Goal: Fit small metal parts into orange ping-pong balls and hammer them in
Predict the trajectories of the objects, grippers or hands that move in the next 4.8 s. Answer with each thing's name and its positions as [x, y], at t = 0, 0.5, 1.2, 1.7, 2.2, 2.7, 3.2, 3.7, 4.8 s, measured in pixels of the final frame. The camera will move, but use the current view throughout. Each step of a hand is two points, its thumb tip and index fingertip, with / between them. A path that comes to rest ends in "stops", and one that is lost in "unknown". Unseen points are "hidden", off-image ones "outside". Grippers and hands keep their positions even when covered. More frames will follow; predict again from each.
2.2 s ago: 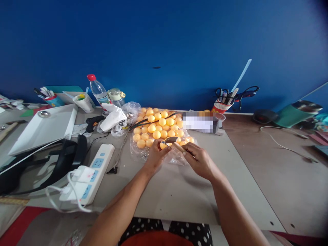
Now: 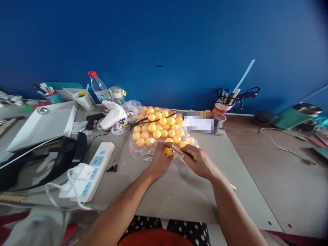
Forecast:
wooden-handled hammer: [178, 150] [182, 148] [182, 146] [186, 142] [182, 145] [184, 143] [183, 145] [193, 140] [194, 141]
orange ping-pong ball with metal insert: [169, 151] [167, 148] [178, 149] [178, 149] [174, 152] [165, 143] [165, 143] [163, 144] [158, 144]
left hand: [171, 154]/[168, 148] [170, 152]/[170, 144] [171, 148]/[167, 143] [174, 154]/[174, 147] [175, 158]/[175, 148] [172, 147]/[169, 140] [172, 145]/[169, 140] [166, 141]/[165, 139] [157, 136]/[159, 140]
right hand: [185, 154]/[186, 159] [188, 153]/[187, 158] [189, 152]/[189, 157] [190, 147]/[188, 151] [187, 151]/[188, 155] [190, 149]/[184, 152] [189, 150]/[187, 154] [195, 145]/[193, 143] [197, 146]/[195, 145]

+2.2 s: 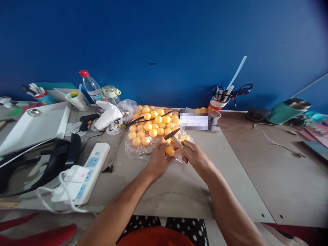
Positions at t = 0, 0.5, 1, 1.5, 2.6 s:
wooden-handled hammer: [178, 143] [180, 141] [179, 143] [189, 138] [190, 139]
orange ping-pong ball with metal insert: [170, 150] [161, 142] [161, 142] [158, 143] [154, 144]
left hand: [171, 156]/[171, 146] [167, 146]/[164, 139] [168, 144]/[164, 139] [162, 140]/[160, 138] [153, 136]/[155, 139]
right hand: [183, 149]/[183, 153] [185, 147]/[180, 151] [184, 148]/[183, 152] [191, 142]/[189, 140] [193, 143]/[191, 142]

